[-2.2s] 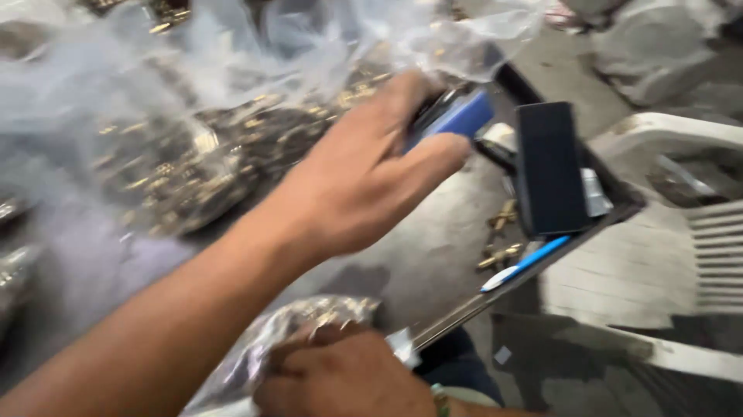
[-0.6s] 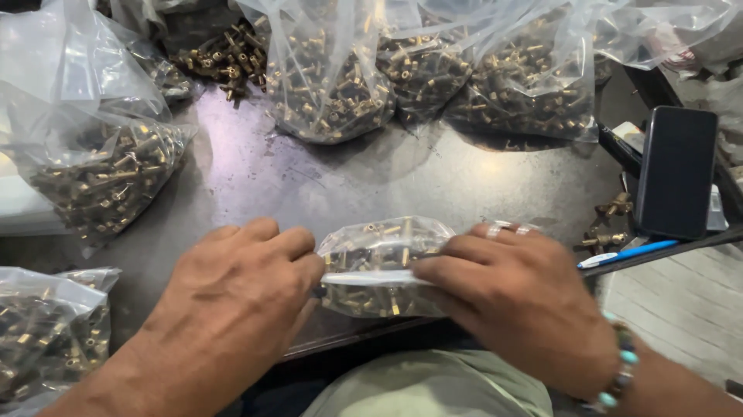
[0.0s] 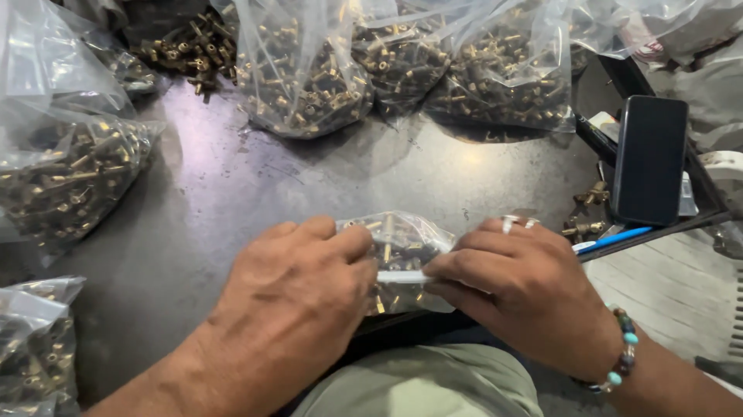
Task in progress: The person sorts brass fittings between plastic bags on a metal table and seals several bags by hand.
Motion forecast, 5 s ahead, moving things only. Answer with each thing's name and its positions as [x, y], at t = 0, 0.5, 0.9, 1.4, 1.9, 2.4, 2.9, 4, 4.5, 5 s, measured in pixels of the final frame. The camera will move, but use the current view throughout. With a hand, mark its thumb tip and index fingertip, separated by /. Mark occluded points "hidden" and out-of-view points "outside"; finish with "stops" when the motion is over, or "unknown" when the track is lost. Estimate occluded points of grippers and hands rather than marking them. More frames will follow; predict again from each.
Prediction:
blue stapler: hidden hidden hidden [475, 290] [437, 287] [184, 286] [266, 296] hidden [244, 320] [244, 320]
clear bag of brass fittings: [397, 264] [429, 259] [436, 251] [372, 251] [322, 245] [123, 225] [41, 273] stops
clear bag of brass fittings: [302, 79] [302, 79] [302, 79] [302, 79] [302, 79] [302, 79] [302, 79] [369, 237] [372, 238] [393, 229]
left hand: [356, 293]/[355, 288] [403, 298]/[405, 280] [422, 285]/[421, 279] [465, 305]/[460, 275] [427, 310]/[431, 252] [214, 305]/[159, 209] [281, 308]/[259, 251] [316, 345]/[288, 347] [282, 352]/[255, 327] [231, 320]/[203, 284]
right hand: [439, 295]/[437, 275] [487, 283]/[480, 262] [496, 282]/[500, 261] [509, 270]/[508, 260] [459, 292]/[437, 222] [249, 302]/[245, 235] outside [500, 280]/[520, 274] [534, 353]/[508, 286] [624, 225]/[612, 198]

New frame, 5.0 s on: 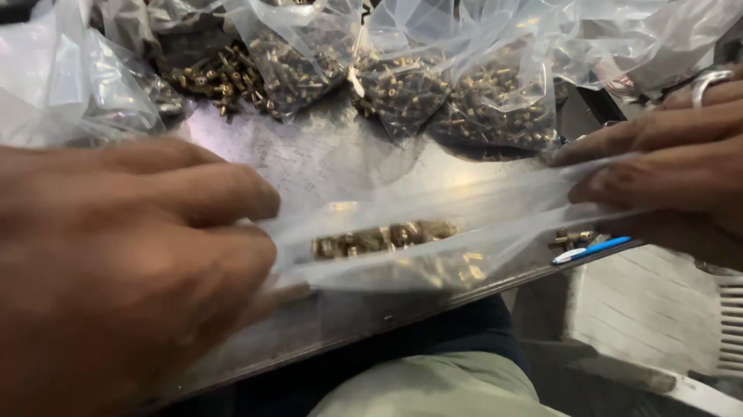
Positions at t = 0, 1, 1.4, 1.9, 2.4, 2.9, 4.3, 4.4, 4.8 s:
clear bag of brass fittings: [395, 246] [391, 276] [389, 279] [377, 249] [385, 246] [387, 263] [392, 274] [387, 276] [392, 281]
left hand: [269, 314]/[242, 285] [279, 305]/[235, 306] [289, 287]/[261, 209] [279, 170]/[295, 177] [261, 182]/[280, 181] [272, 217]/[264, 204] [330, 280]/[350, 259] [329, 279]/[348, 261] [320, 251]/[329, 229]
right hand: [601, 231]/[590, 209] [567, 244]/[561, 217] [550, 234]/[535, 172] [474, 139]/[462, 146] [550, 173]/[535, 174] [523, 203]/[528, 193] [476, 285]/[465, 227] [454, 280]/[442, 231] [458, 231]/[468, 233]

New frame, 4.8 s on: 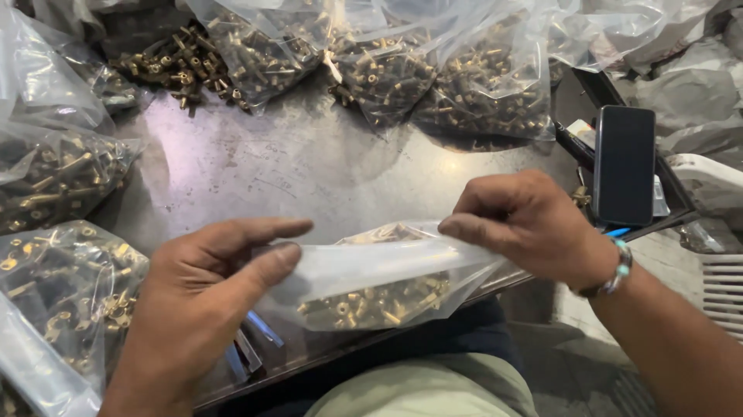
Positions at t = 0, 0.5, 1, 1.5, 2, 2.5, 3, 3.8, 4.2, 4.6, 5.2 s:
blue stapler: [250, 345] [250, 345] [250, 345] [250, 345] [250, 345] [250, 345] [250, 345] [250, 345] [225, 358] [181, 327] hidden
clear bag of brass fittings: [377, 280] [411, 283] [412, 282] [403, 284] [374, 280] [385, 276] [389, 288] [349, 292] stops
left hand: [292, 263]/[304, 236] [359, 297]/[353, 250] [360, 305]/[355, 283] [358, 313]/[367, 286] [332, 315]/[341, 279] [320, 319]/[328, 280] [319, 349]/[323, 326] [207, 311]/[179, 293] [221, 355]/[260, 308] [236, 335]/[214, 275] [275, 338]/[281, 327]
right hand: [447, 234]/[457, 235] [438, 247]/[441, 240] [440, 248]/[437, 245] [444, 248]/[440, 247] [403, 295]/[409, 280] [469, 289]/[463, 266] [508, 326]/[481, 306] [386, 320]/[381, 307] [383, 322]/[377, 306] [378, 323]/[368, 305] [376, 330]/[372, 316]

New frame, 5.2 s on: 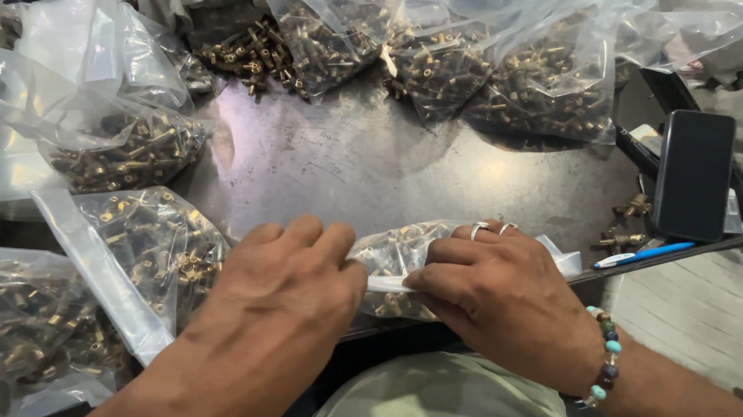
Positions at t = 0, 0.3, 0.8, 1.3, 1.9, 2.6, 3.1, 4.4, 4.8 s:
blue stapler: hidden hidden hidden [449, 308] hidden hidden [551, 295] [353, 292] [344, 281]
clear bag of brass fittings: [401, 269] [422, 273] [463, 267] [492, 261] [510, 252] [512, 256] [452, 254] [269, 140] [213, 137]
left hand: [332, 299]/[338, 290] [336, 300]/[339, 292] [409, 299]/[412, 291] [426, 314]/[429, 283] [471, 288]/[474, 281] [472, 291]/[474, 288] [515, 288]/[517, 284] [361, 312]/[348, 261] [360, 297]/[337, 237]
right hand: [424, 304]/[422, 291] [476, 300]/[473, 280] [486, 296]/[490, 280] [537, 292]/[521, 268] [551, 288]/[542, 265] [545, 286]/[545, 268] [559, 286]/[564, 260] [322, 237]/[321, 167] [451, 55]/outside

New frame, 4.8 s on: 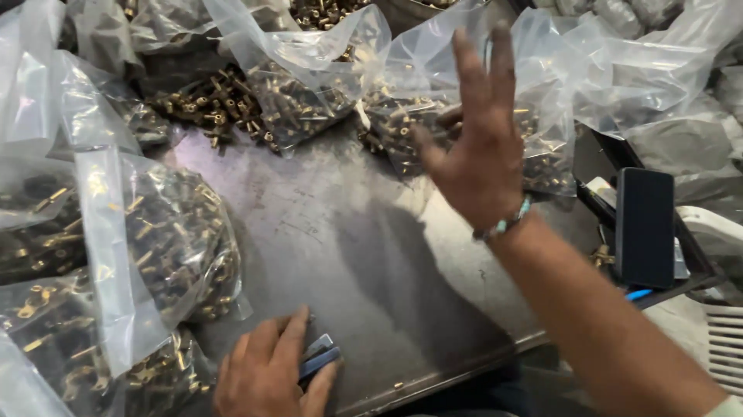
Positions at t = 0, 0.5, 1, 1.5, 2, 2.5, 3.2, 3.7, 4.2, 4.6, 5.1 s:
blue stapler: [317, 358] [319, 349] [317, 394] stops
clear bag of brass fittings: [404, 122] [422, 153] [411, 270] [433, 300] [435, 280] [431, 342] [418, 323] [428, 330] [426, 355] [419, 339] [420, 333]
left hand: [331, 367]/[304, 304] [333, 361]/[305, 296] [498, 408]/[497, 388] [390, 394]/[368, 372] [297, 343]/[271, 328] [273, 349]/[276, 346] [303, 398]/[248, 387] [343, 375]/[349, 312] [314, 363]/[328, 336] [306, 366]/[314, 350] [293, 363]/[303, 343]
right hand: [416, 129]/[456, 36] [450, 239]/[462, 239] outside [594, 380]/[573, 334] [655, 287]/[631, 259] [604, 357]/[552, 327] [612, 314]/[576, 283] [625, 320]/[621, 293] [625, 371]/[602, 369] [629, 331]/[601, 333] [637, 303]/[602, 299]

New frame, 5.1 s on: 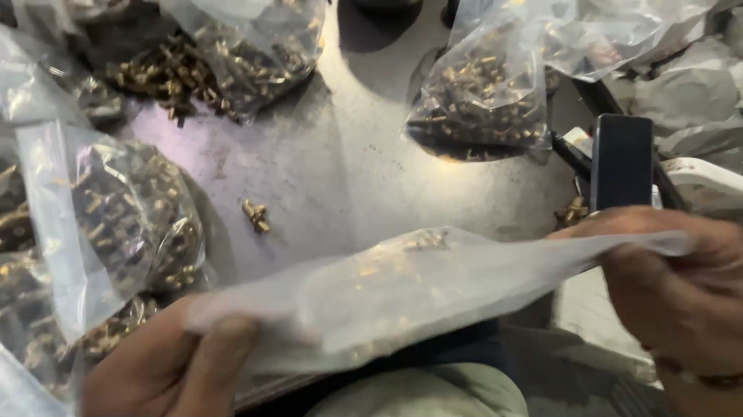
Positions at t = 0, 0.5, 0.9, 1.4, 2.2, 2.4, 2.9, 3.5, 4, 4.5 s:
clear bag of brass fittings: [395, 290] [382, 305] [392, 301] [392, 298] [389, 304] [393, 303] [390, 302] [403, 299] [395, 310] [369, 311]
left hand: [248, 318]/[264, 299] [234, 279]/[216, 262] [286, 328]/[306, 292] [311, 325]/[318, 262] [318, 338]/[328, 292] [333, 337]/[342, 294] [324, 308]/[329, 300] [365, 332]/[358, 281] [364, 357]/[354, 342] [333, 355]/[344, 323]
right hand: [614, 247]/[580, 247] [550, 281]/[528, 266] [547, 257]/[547, 247] [517, 281]/[493, 236] [525, 300]/[540, 285] [506, 320]/[484, 264] [439, 268]/[447, 262] [444, 269]/[445, 261] [456, 295]/[448, 289] [385, 346]/[389, 328]

